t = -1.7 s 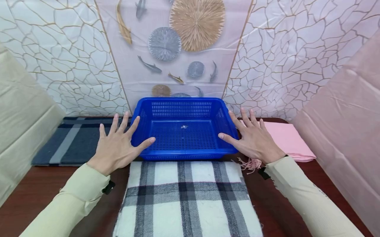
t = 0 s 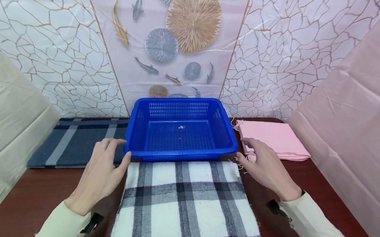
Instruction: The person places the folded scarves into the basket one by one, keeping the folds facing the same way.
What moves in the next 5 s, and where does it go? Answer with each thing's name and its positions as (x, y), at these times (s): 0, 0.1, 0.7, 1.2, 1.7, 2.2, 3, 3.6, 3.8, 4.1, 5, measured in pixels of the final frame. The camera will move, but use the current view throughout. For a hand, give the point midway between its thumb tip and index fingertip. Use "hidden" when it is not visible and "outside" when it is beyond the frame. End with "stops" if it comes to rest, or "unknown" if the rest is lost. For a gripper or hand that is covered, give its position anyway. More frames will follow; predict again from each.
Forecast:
white and gray plaid scarf: (185, 205) (185, 205) (185, 205) (185, 205) (186, 205) (186, 205) (185, 207) (186, 206) (187, 205) (188, 202) (190, 159)
left hand: (132, 147) (131, 150) (133, 175) (138, 189) (134, 195) (135, 192) (130, 193) (123, 191) (123, 189) (121, 188) (135, 151)
right hand: (243, 145) (243, 150) (241, 175) (239, 186) (240, 192) (240, 197) (243, 196) (249, 191) (251, 188) (254, 183) (252, 148)

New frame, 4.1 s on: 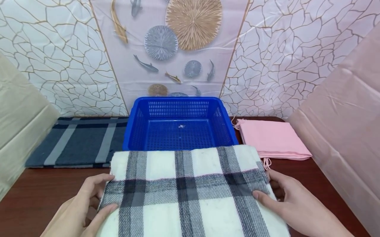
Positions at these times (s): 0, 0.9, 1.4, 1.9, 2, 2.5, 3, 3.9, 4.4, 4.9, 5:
white and gray plaid scarf: (188, 203) (190, 159) (190, 136) (188, 121) (188, 118) (185, 116) (183, 123) (181, 127) stops
left hand: (120, 188) (134, 151) (138, 127) (143, 111) (144, 108) (145, 106) (145, 114) (145, 120) (150, 126) (144, 119) (144, 121)
right hand: (255, 183) (254, 148) (248, 126) (240, 112) (239, 110) (234, 111) (229, 117) (225, 121) (224, 119) (223, 113) (224, 115)

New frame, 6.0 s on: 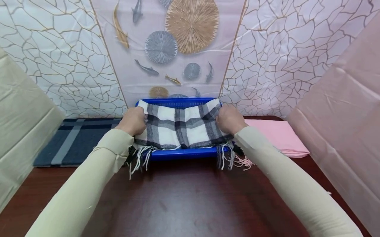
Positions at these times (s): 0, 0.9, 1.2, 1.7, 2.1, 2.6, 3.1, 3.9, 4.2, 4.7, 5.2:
left hand: (146, 123) (159, 120) (174, 119) (171, 119) (170, 123) (169, 123) (173, 124) (175, 138) (174, 144) (187, 144) unknown
right hand: (223, 119) (215, 114) (199, 118) (196, 114) (195, 119) (193, 119) (194, 118) (193, 137) (194, 138) (186, 141) (188, 142)

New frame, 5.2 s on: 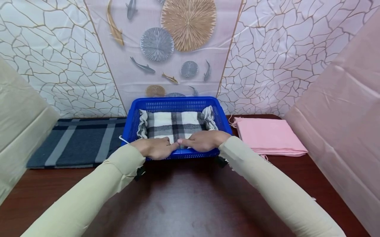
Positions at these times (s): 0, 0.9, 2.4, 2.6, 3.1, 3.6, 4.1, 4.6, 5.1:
right hand: (185, 142) (221, 149) (207, 146) (204, 146) (192, 141) (201, 144) (205, 147) (206, 147) (203, 149)

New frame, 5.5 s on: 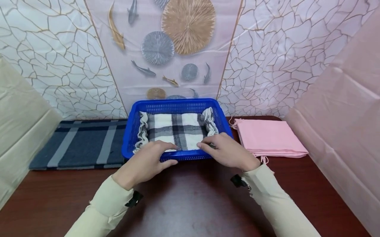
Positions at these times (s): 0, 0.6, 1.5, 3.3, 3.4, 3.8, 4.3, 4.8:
pink fringed scarf: (270, 137) (270, 137) (270, 137) (270, 143) (271, 143) (274, 144) (284, 138) (284, 133)
left hand: (183, 154) (231, 142) (257, 139) (247, 143) (244, 142) (252, 143) (264, 136) (257, 128)
right hand: (203, 147) (248, 122) (284, 126) (295, 146) (295, 147) (296, 144) (305, 135) (306, 129)

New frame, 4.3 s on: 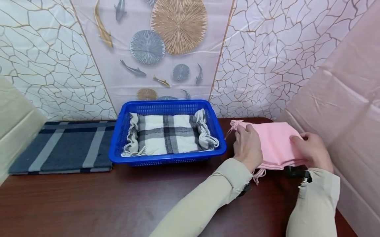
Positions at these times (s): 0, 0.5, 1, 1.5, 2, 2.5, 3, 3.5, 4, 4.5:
pink fringed scarf: (271, 144) (268, 139) (250, 135) (225, 125) (194, 115) (174, 99) (165, 117) (165, 129) (166, 133) (165, 133)
left hand: (256, 138) (248, 130) (228, 119) (203, 111) (174, 105) (156, 94) (151, 110) (151, 122) (148, 134) (148, 139)
right hand: (296, 137) (296, 131) (280, 123) (257, 112) (228, 104) (209, 94) (199, 110) (198, 124) (197, 127) (197, 138)

